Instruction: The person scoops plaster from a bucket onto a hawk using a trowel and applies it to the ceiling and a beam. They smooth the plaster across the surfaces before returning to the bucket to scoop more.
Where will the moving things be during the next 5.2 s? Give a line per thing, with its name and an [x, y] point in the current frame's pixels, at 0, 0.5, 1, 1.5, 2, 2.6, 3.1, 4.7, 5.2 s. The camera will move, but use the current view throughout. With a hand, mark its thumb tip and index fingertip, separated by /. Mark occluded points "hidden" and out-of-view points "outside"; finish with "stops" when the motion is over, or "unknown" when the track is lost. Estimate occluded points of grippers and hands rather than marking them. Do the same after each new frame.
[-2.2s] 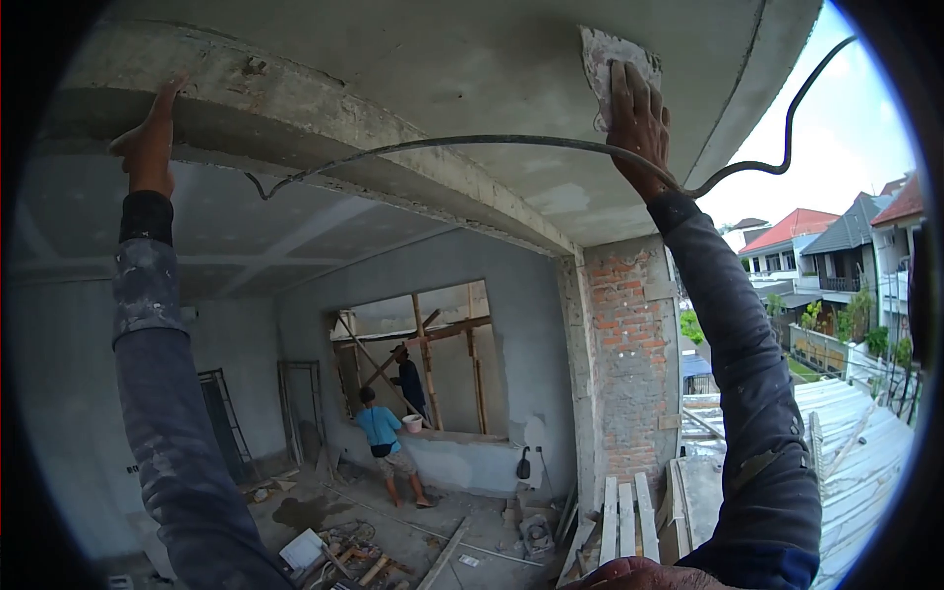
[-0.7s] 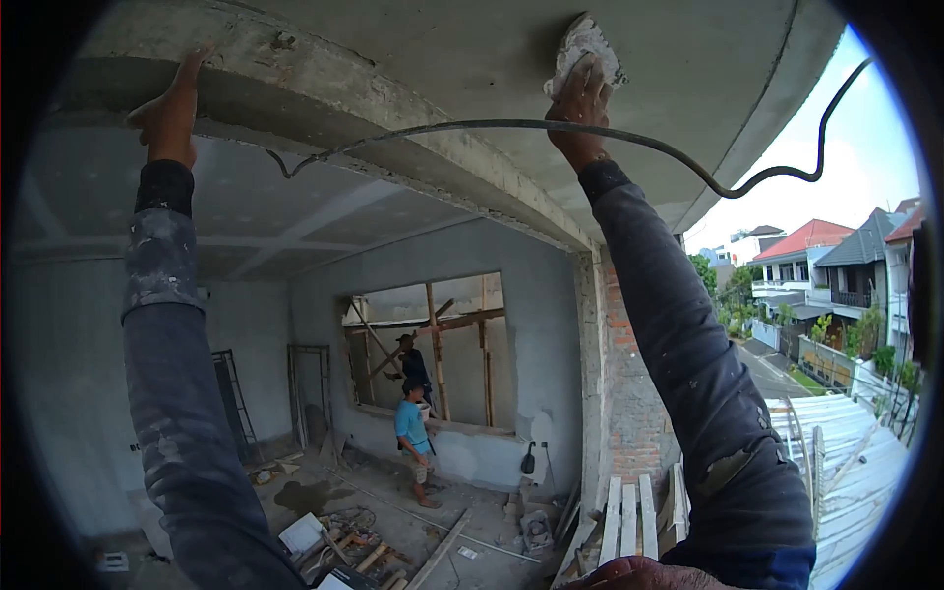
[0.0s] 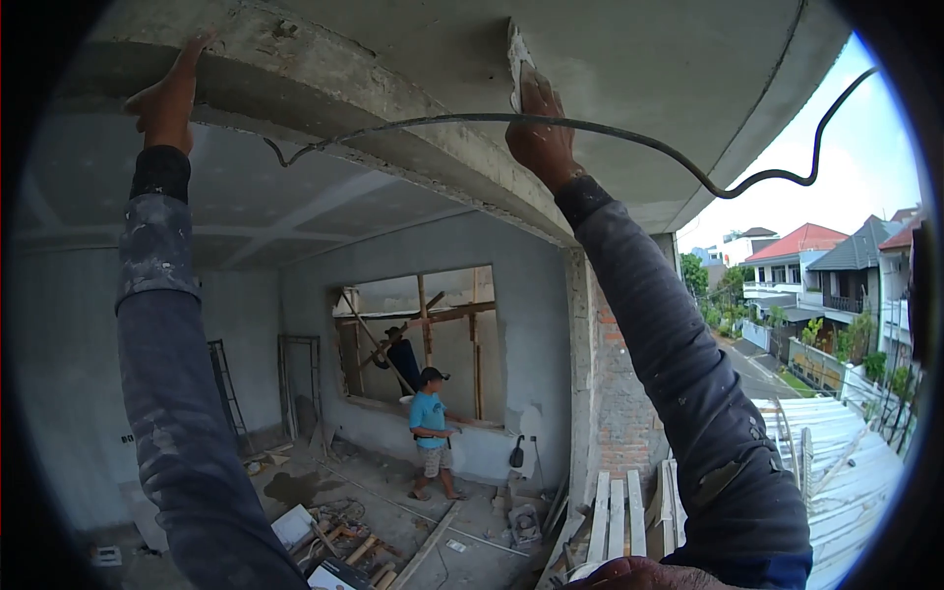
plaster-covered plastic smoothing sheet: [518, 59] [723, 67] [761, 63] [659, 58] [698, 60] [777, 64] [780, 79] outside [639, 583]
left hand: [208, 40]/[144, 99] [204, 39]/[160, 82] [212, 38]/[145, 98] [209, 41]/[147, 95] [209, 42]/[149, 98] [200, 46]/[151, 95] [210, 39]/[147, 97] [247, 86]/[219, 90] unknown
right hand: [534, 109]/[537, 64] [693, 95]/[709, 68] [738, 95]/[751, 67] [677, 113]/[675, 68] [708, 108]/[710, 71] [770, 100]/[767, 74] [769, 109]/[770, 85] outside unknown

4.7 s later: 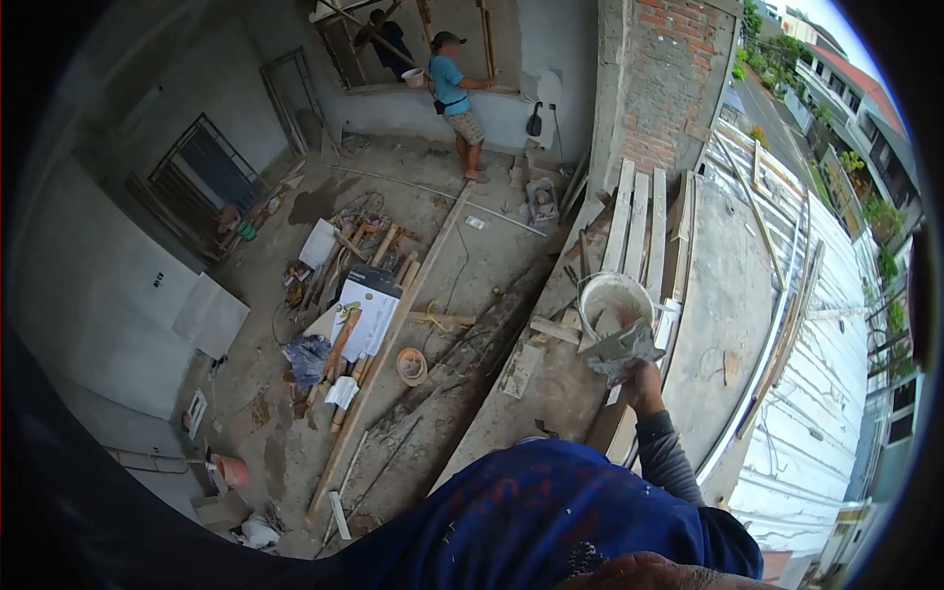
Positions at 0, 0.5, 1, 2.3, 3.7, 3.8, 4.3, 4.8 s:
plaster-covered plastic smoothing sheet: [621, 351] [658, 343] [699, 333] hidden hidden hidden hidden hidden

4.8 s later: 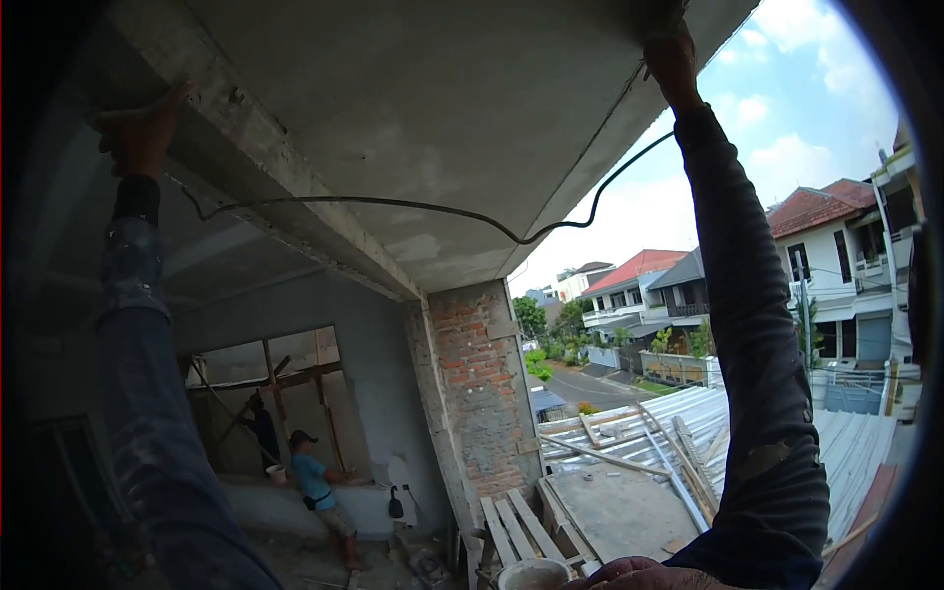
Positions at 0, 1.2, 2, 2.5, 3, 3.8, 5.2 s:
plaster-covered plastic smoothing sheet: [674, 18] [629, 84] [631, 106] [585, 97] [718, 187] [596, 124] [616, 108]
left hand: [184, 82]/[105, 122] [184, 81]/[102, 122] [179, 80]/[98, 116] [180, 79]/[100, 116] [170, 81]/[104, 110] [178, 85]/[137, 84] [179, 84]/[112, 112]
right hand: [646, 36]/[645, 13] [605, 102]/[611, 88] [606, 111]/[609, 96] [565, 101]/[570, 81] [703, 196]/[701, 187] [569, 144]/[578, 123] [595, 137]/[603, 112]

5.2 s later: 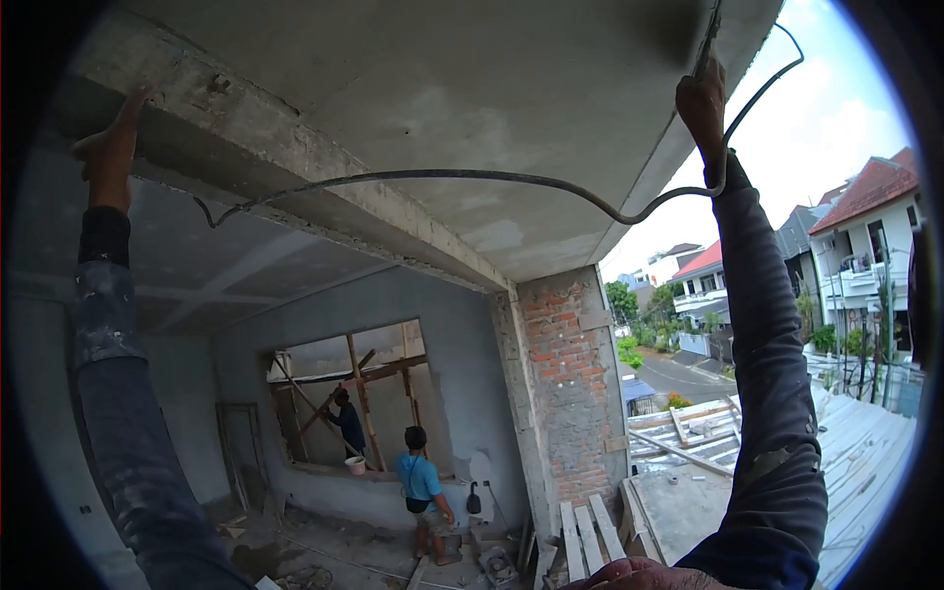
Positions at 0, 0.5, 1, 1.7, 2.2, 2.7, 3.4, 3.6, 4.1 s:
plaster-covered plastic smoothing sheet: [710, 38] [619, 48] [688, 0] outside outside [706, 9] [663, 51] [714, 22] [596, 25]
right hand: [691, 80]/[694, 45] [639, 105]/[630, 54] [681, 33]/outside [697, 20]/outside [702, 27]/outside [688, 50]/[706, 16] [650, 92]/[660, 51] [696, 51]/[710, 22] [615, 85]/[611, 30]

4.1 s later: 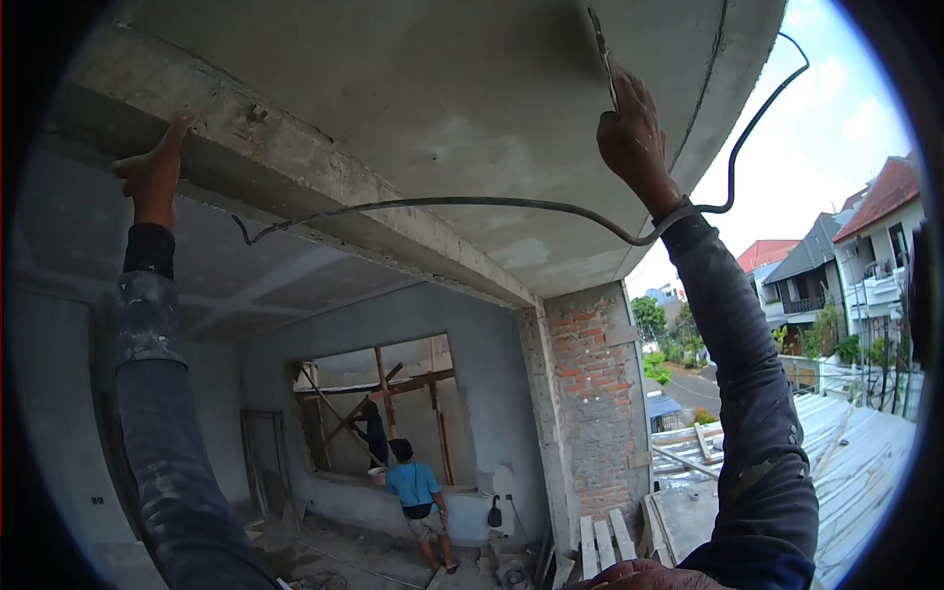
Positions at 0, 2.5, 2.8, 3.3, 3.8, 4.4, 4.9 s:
plaster-covered plastic smoothing sheet: [603, 56] outside outside outside outside outside outside
left hand: [191, 115]/[129, 163] [124, 308]/[125, 248] outside unknown
right hand: [623, 114]/[618, 60] outside outside outside outside outside outside

